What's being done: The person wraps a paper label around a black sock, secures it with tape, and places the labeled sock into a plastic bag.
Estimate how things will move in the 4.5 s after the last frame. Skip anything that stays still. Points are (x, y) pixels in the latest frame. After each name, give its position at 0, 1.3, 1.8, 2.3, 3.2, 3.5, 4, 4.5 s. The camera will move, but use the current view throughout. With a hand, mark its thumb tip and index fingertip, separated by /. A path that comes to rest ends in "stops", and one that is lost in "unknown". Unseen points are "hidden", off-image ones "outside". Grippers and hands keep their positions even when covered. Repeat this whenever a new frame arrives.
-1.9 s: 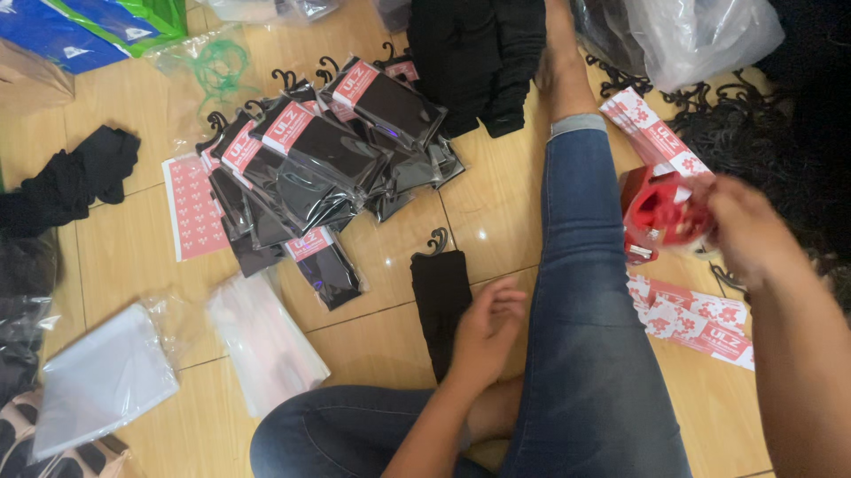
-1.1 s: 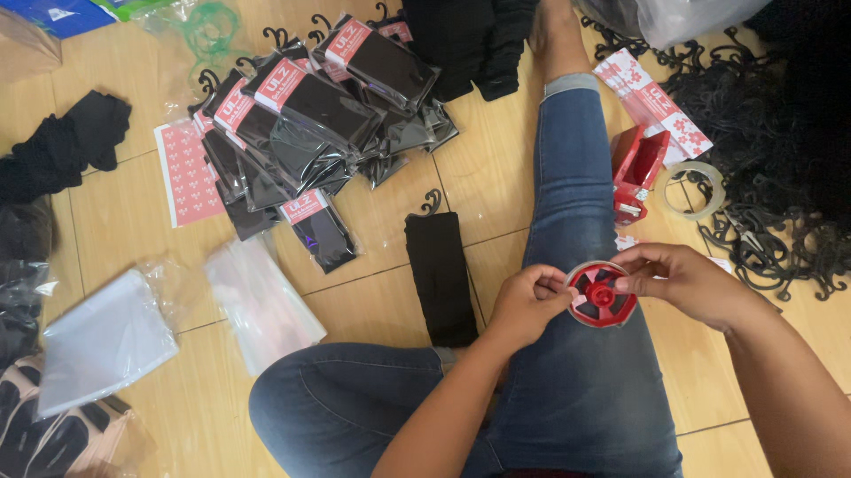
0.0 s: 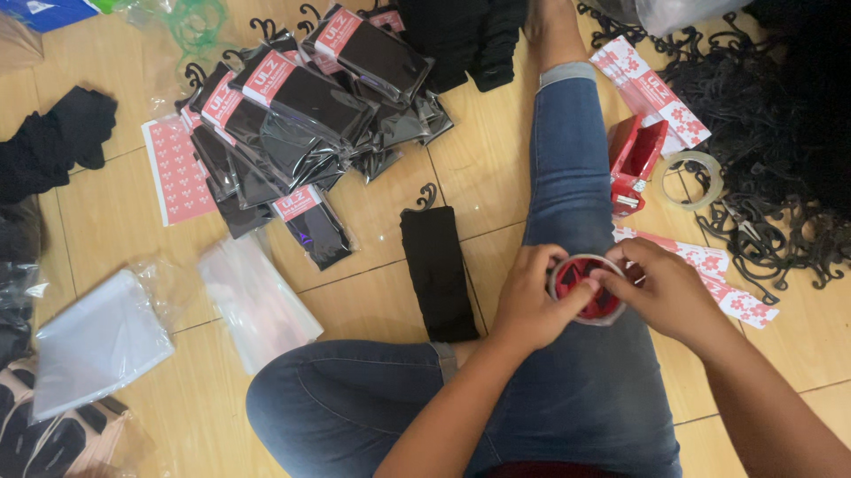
red tape dispenser spool: (585, 288) (631, 267) (529, 293) (488, 299) (454, 249) (463, 280) (484, 311) (416, 298)
empty white tape core: (586, 289) (663, 266) (714, 138) (643, 86) (502, 235) (490, 242) (500, 241) hidden
left hand: (589, 287)/(567, 262) (631, 294)/(637, 239) (536, 300)/(525, 270) (496, 302)/(498, 294) (454, 238)/(459, 225) (459, 280)/(458, 250) (479, 308)/(477, 270) (425, 299)/(421, 290)
right hand: (598, 276)/(607, 278) (644, 251)/(630, 263) (685, 127)/(678, 139) (666, 65)/(652, 67) (540, 245)/(533, 205) (517, 285)/(535, 233) (519, 219)/(514, 216) (245, 8)/outside

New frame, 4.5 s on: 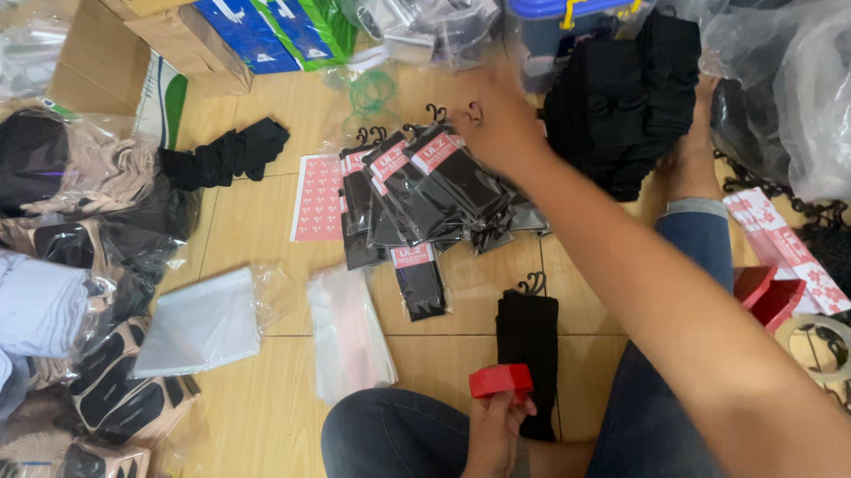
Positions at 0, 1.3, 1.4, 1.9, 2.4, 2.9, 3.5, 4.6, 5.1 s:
red tape dispenser spool: (500, 381) (656, 433) (661, 440) (658, 438) (654, 444) (639, 450) (594, 392) (652, 428) (652, 439)
full roll of clear tape: (814, 349) (823, 411) (769, 430) (657, 441) (650, 444) (636, 450) (600, 398) (654, 430) (654, 436)
left hand: (509, 385)/(505, 375) (638, 415)/(645, 417) (664, 461)/(629, 385) (608, 400)/(645, 366) (596, 390)/(637, 373) (607, 398)/(648, 369) (575, 395)/(590, 415) (638, 426)/(634, 372) (663, 456)/(644, 389)
right hand: (454, 111)/(460, 79) outside outside/(767, 462) outside/(642, 389) outside/(636, 398) outside/(622, 405) (673, 430)/(690, 391) (659, 452)/(653, 408) (653, 477)/(691, 415)

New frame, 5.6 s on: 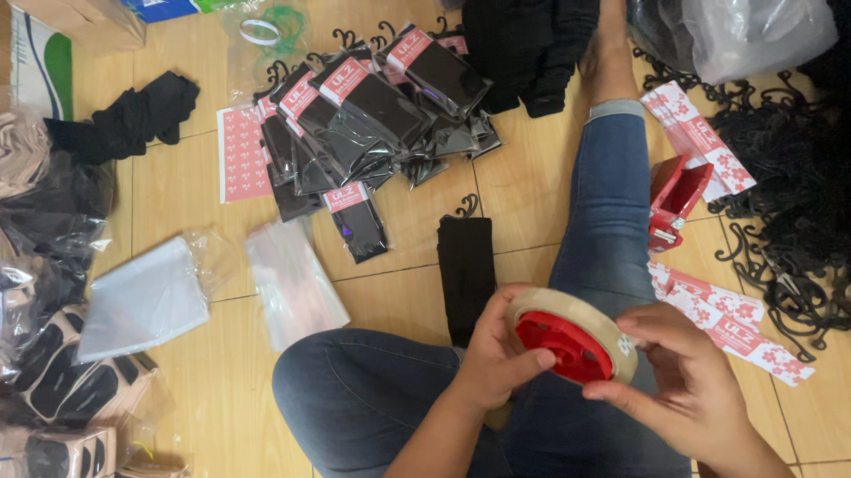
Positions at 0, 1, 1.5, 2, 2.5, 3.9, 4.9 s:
red tape dispenser spool: (564, 347) (598, 403) (598, 400) (593, 394) (591, 394) (536, 330) (598, 301)
full roll of clear tape: (570, 339) (594, 398) (597, 395) (592, 391) (589, 390) (543, 329) (599, 296)
left hand: (552, 355)/(540, 296) (600, 378)/(617, 410) (595, 376)/(622, 416) (589, 369)/(626, 405) (589, 370)/(606, 405) (517, 322)/(513, 285) (581, 306)/(556, 259)
right hand: (595, 398)/(624, 326) (622, 424)/(637, 405) (615, 421)/(615, 389) (613, 416)/(626, 392) (614, 416)/(615, 395) (633, 294)/(621, 299) (602, 313)/(619, 255)

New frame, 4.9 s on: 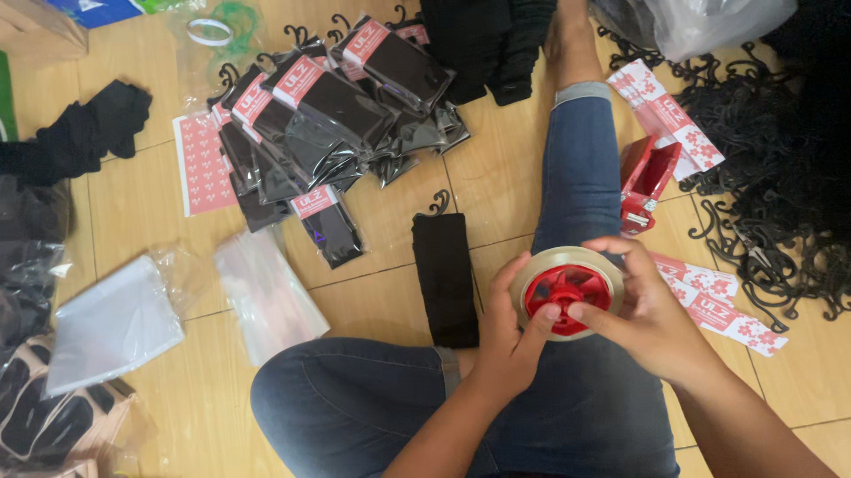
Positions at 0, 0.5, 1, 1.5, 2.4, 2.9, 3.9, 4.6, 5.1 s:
red tape dispenser spool: (566, 299) (689, 150) (661, 155) stops
full roll of clear tape: (568, 293) (696, 149) (669, 154) stops
left hand: (549, 306)/(524, 257) (517, 298)/(491, 257) (483, 310)/(458, 276) (485, 315)/(461, 276) (528, 310)/(509, 264) (639, 281)/(646, 278) (639, 243)/(643, 245) (641, 235)/(647, 242) (633, 232)/(646, 242)
right hand: (574, 309)/(587, 248) (683, 153)/(718, 136) (656, 149)/(699, 137) (656, 152)/(701, 141) (684, 157)/(685, 146) (685, 156)/(680, 154) (644, 234)/(642, 240) (636, 231)/(638, 237) (633, 239)/(628, 243)

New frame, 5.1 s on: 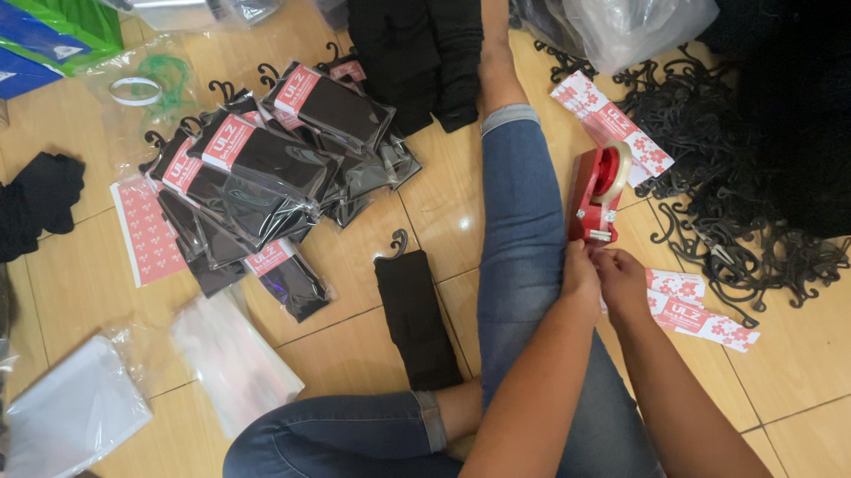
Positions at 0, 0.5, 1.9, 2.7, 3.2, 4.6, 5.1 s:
black sock with hanger hook: hidden hidden hidden (465, 358) (551, 388) (558, 391) (563, 393)
pink floral paper label: hidden (643, 302) (643, 302) (643, 302) (657, 299) (553, 352) (556, 359)
left hand: (596, 243)/(611, 250) (581, 244)/(596, 246) (395, 355)/(397, 332) (461, 364)/(445, 331) (532, 329)/(523, 314) (533, 347)/(532, 329) (534, 352)/(536, 336)
right hand: (597, 251)/(593, 255) (623, 216)/(622, 227) (527, 219)/(516, 205) (476, 377)/(463, 322) (668, 315)/(678, 299) (577, 351)/(591, 301) (571, 357)/(599, 315)

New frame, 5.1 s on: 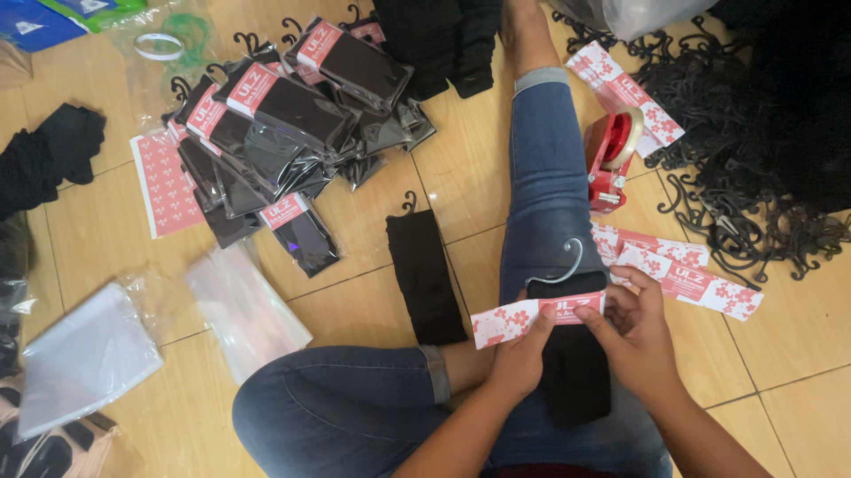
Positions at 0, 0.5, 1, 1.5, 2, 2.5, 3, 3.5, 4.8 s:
black sock with hanger hook: (573, 347) (582, 341) (568, 356) (552, 331) (525, 315) (627, 297) (598, 297) (564, 307) (536, 347)
pink floral paper label: (569, 311) (582, 302) (568, 310) (550, 321) (532, 320) (616, 293) (579, 248) (544, 283) (514, 331)
clear plastic bag: hidden hidden hidden hidden hidden (232, 315) (252, 312) (265, 299) (428, 291)
left hand: (547, 307)/(549, 296) (504, 313)/(488, 297) (553, 328)/(558, 307) (553, 342)/(551, 343) (530, 333)/(546, 338) (339, 278)/(331, 255) (229, 354)/(225, 369) (291, 327)/(271, 302) (426, 262)/(411, 261)
right hand: (583, 312)/(612, 273) (596, 304)/(626, 269) (616, 276)/(608, 256) (609, 212)/(604, 218) (553, 312)/(526, 256) (635, 288)/(603, 256) (598, 247)/(600, 256) (571, 282)/(569, 227) (546, 342)/(539, 276)

